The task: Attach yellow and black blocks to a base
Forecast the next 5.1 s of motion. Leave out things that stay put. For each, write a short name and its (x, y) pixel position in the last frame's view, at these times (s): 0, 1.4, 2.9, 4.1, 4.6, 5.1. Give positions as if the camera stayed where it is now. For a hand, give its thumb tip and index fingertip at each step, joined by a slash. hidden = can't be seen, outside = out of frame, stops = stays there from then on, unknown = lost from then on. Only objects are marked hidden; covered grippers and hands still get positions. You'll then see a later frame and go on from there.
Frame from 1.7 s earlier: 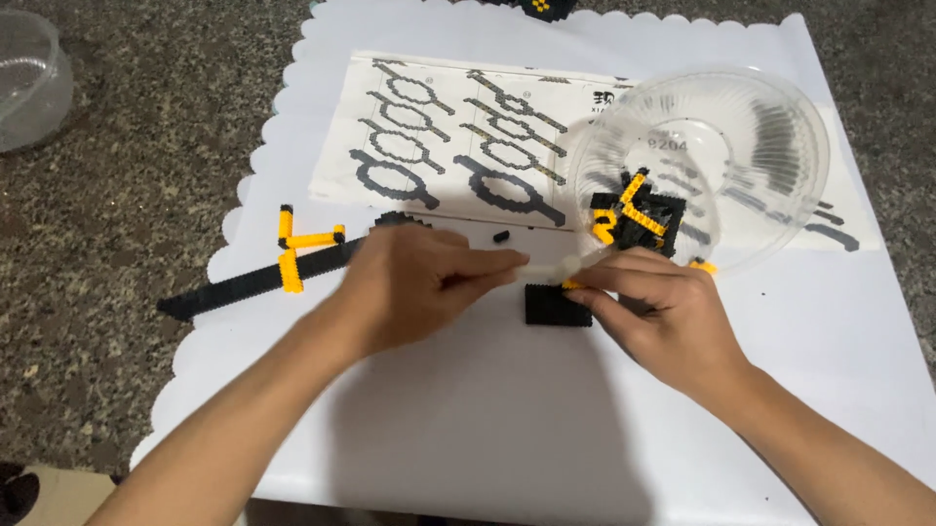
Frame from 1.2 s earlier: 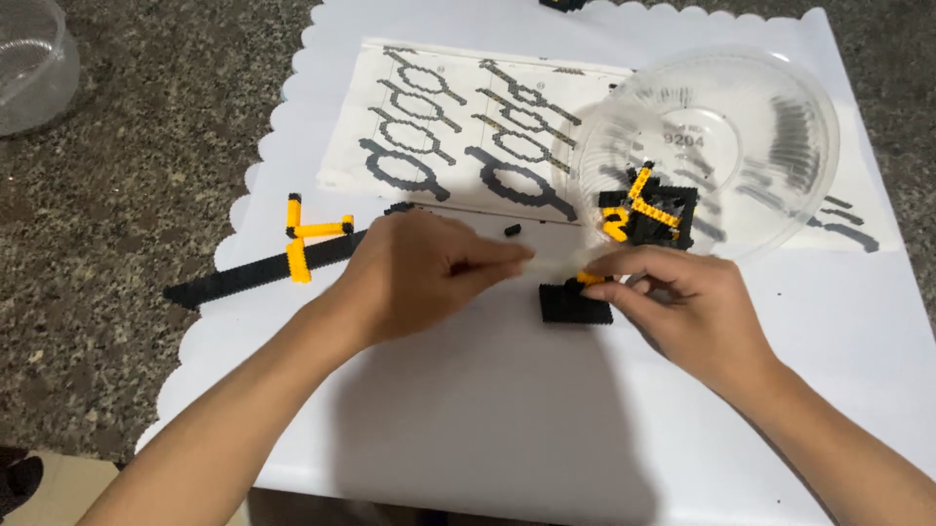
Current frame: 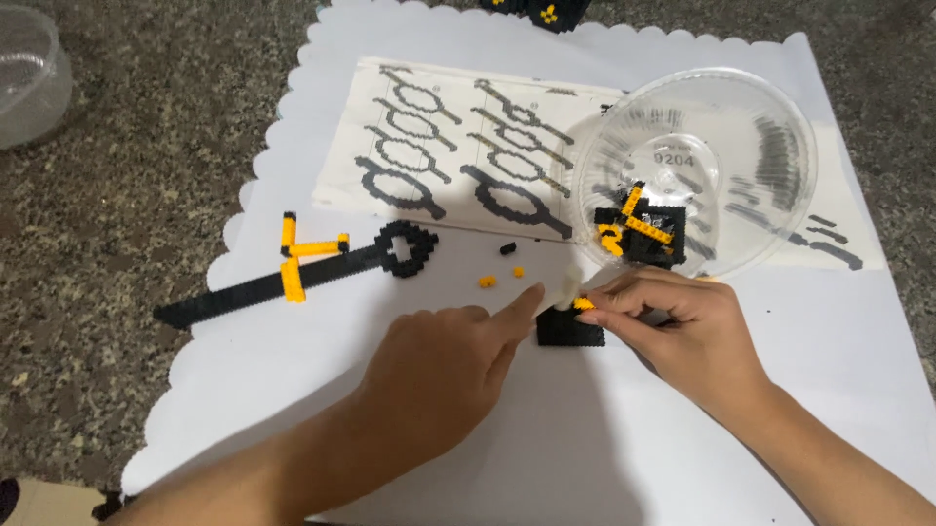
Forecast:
black base plate with yellow blocks: (570, 326) (552, 308) (547, 301) stops
white brick separator tool: (560, 292) (538, 249) stops
left hand: (513, 339)/(537, 291) (527, 311)/(538, 304) (525, 328)/(549, 300) (525, 327)/(556, 284) stops
right hand: (587, 319)/(604, 332) (577, 322)/(575, 257) (652, 240)/(646, 207) (601, 308)/(593, 299) (573, 317)/(560, 295) (578, 316)/(566, 275)

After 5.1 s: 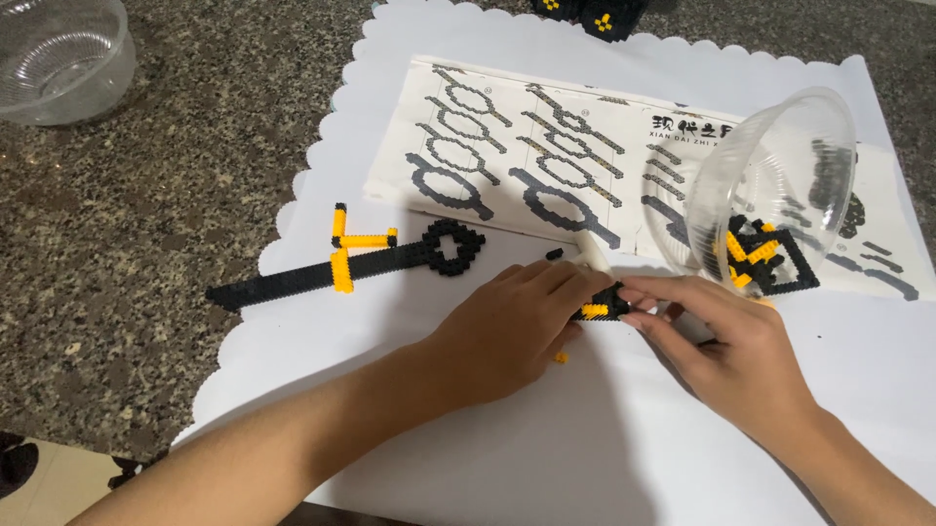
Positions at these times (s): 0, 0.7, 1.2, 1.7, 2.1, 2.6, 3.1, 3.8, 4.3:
left hand: (568, 329)/(604, 290) (586, 318)/(592, 306) (578, 318)/(588, 309) (578, 313)/(583, 312) (584, 316)/(586, 309) stops
right hand: (631, 321)/(622, 279) (625, 321)/(628, 283) (629, 318)/(630, 289) (616, 320)/(619, 294) (617, 322)/(629, 294) (617, 320)/(622, 297) (627, 319)/(634, 296) (629, 318)/(639, 294) (624, 320)/(635, 302)

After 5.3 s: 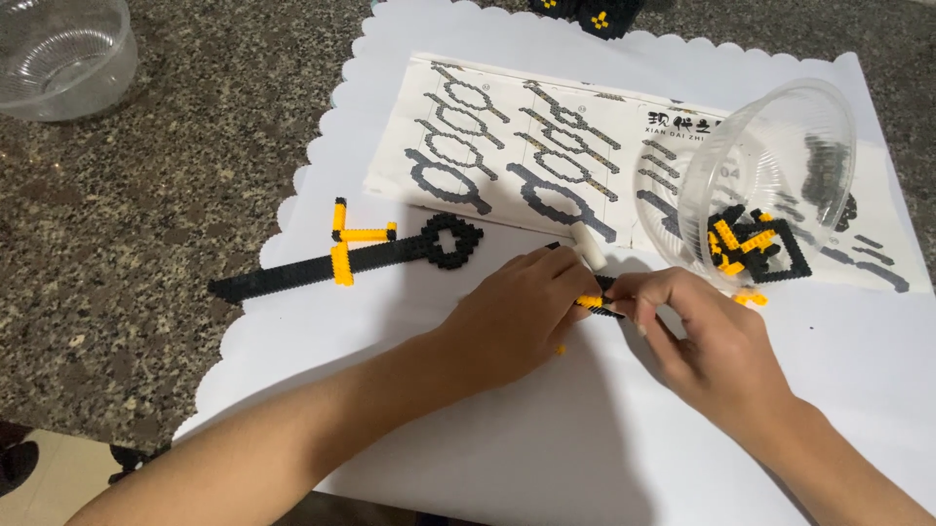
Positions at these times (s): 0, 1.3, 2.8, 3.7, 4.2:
right hand: (646, 309)/(642, 322) (629, 302)/(614, 300) (629, 307)/(667, 318) (620, 315)/(667, 326) (621, 311)/(677, 327)

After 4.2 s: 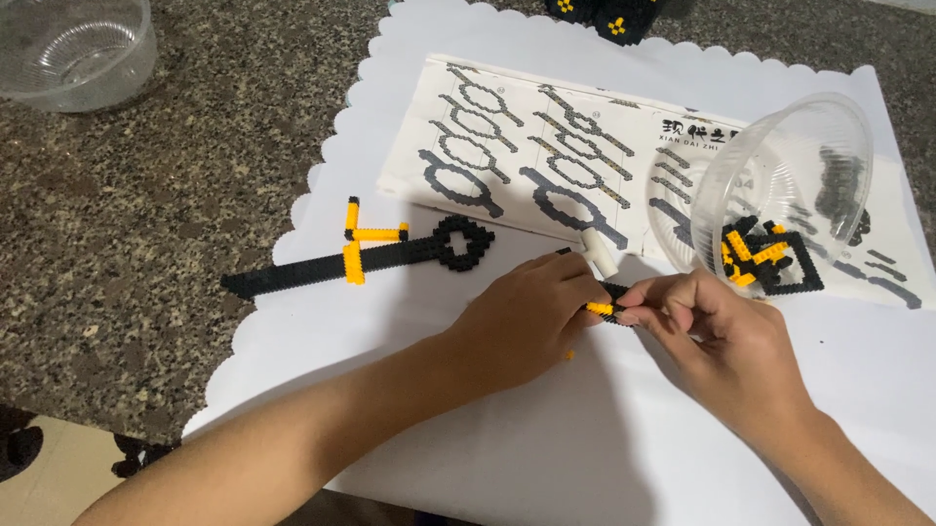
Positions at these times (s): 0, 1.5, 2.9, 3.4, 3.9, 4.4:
black base plate with yellow blocks: (610, 305) (600, 317) (594, 327) stops
left hand: (588, 311)/(595, 313) (595, 287)/(612, 282) (584, 302)/(593, 310) (557, 316)/(579, 317) (555, 344)/(596, 305) (576, 313)/(598, 301)
right hand: (634, 319)/(692, 337) (610, 349)/(618, 293) (617, 322)/(612, 309) stops

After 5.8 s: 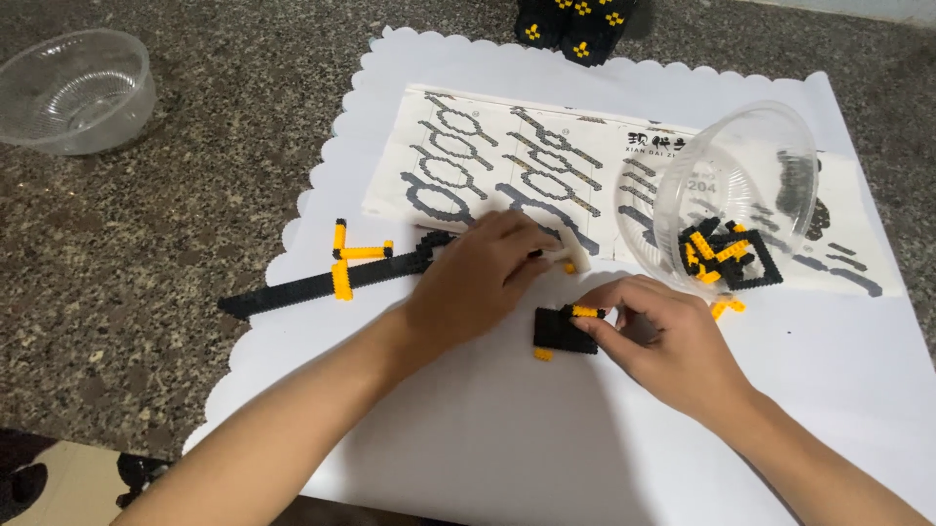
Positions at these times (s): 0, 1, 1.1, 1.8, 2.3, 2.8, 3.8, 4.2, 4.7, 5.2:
black base plate with yellow blocks: (566, 329) (571, 327) (572, 327) (571, 327) (572, 327) (575, 325) (583, 343) (602, 322) (586, 294) (574, 301)
white brick separator tool: (567, 248) (574, 289) (580, 281) (575, 282) (576, 292) (582, 283) (531, 236) (533, 233) (534, 228) (527, 235)
left hand: (547, 261)/(550, 249) (546, 293)/(564, 284) (549, 290)/(567, 273) (543, 289)/(558, 278) (545, 297)/(563, 288) (551, 291)/(569, 273) (509, 259)/(521, 246) (513, 267)/(528, 251) (556, 300)/(569, 271) (508, 291)/(547, 281)
right hand: (582, 325)/(593, 319) (591, 324)/(594, 297) (589, 326)/(589, 301) (588, 328)/(590, 299) (587, 325)/(588, 297) (594, 325)/(595, 298) (572, 346)/(578, 286) (598, 325)/(587, 304) (619, 309)/(597, 273) (751, 210)/(755, 198)

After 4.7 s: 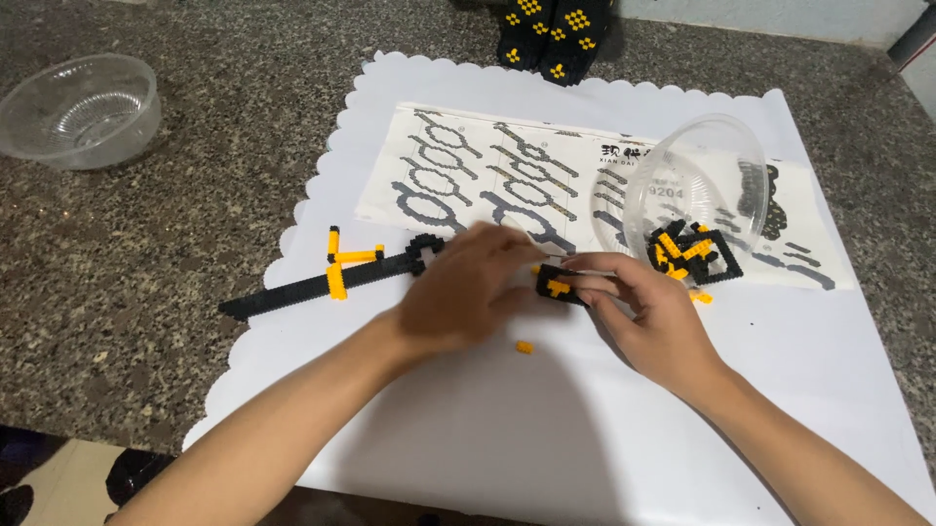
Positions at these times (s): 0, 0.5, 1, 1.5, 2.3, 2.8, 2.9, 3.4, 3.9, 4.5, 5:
clear plastic bowl of blocks: (696, 203) (696, 203) (688, 203) (688, 203) (657, 225) (618, 223) stops
black rectangular block frame: (712, 257) (712, 257) (692, 245) (679, 246) (681, 247) (647, 262) (634, 272) (610, 297) (578, 297) (584, 304) (585, 320)
left hand: (535, 290)/(547, 265) (492, 285)/(527, 275) (508, 280)/(524, 275) (515, 286)/(527, 278) (516, 291)/(525, 283) (503, 267)/(538, 252) (540, 279)/(550, 245) (572, 299)/(583, 264) (556, 278)/(568, 262) (570, 288)/(572, 268) (570, 316)/(571, 292)
right hand: (593, 298)/(572, 266) (700, 204)/(703, 194) (689, 241)/(665, 215) (692, 240)/(673, 218) (691, 223)/(683, 209) (663, 245)/(670, 217) (651, 254)/(656, 223) (630, 268)/(625, 244) (620, 287)/(594, 262) (618, 287)/(592, 267) (611, 308)/(602, 280)

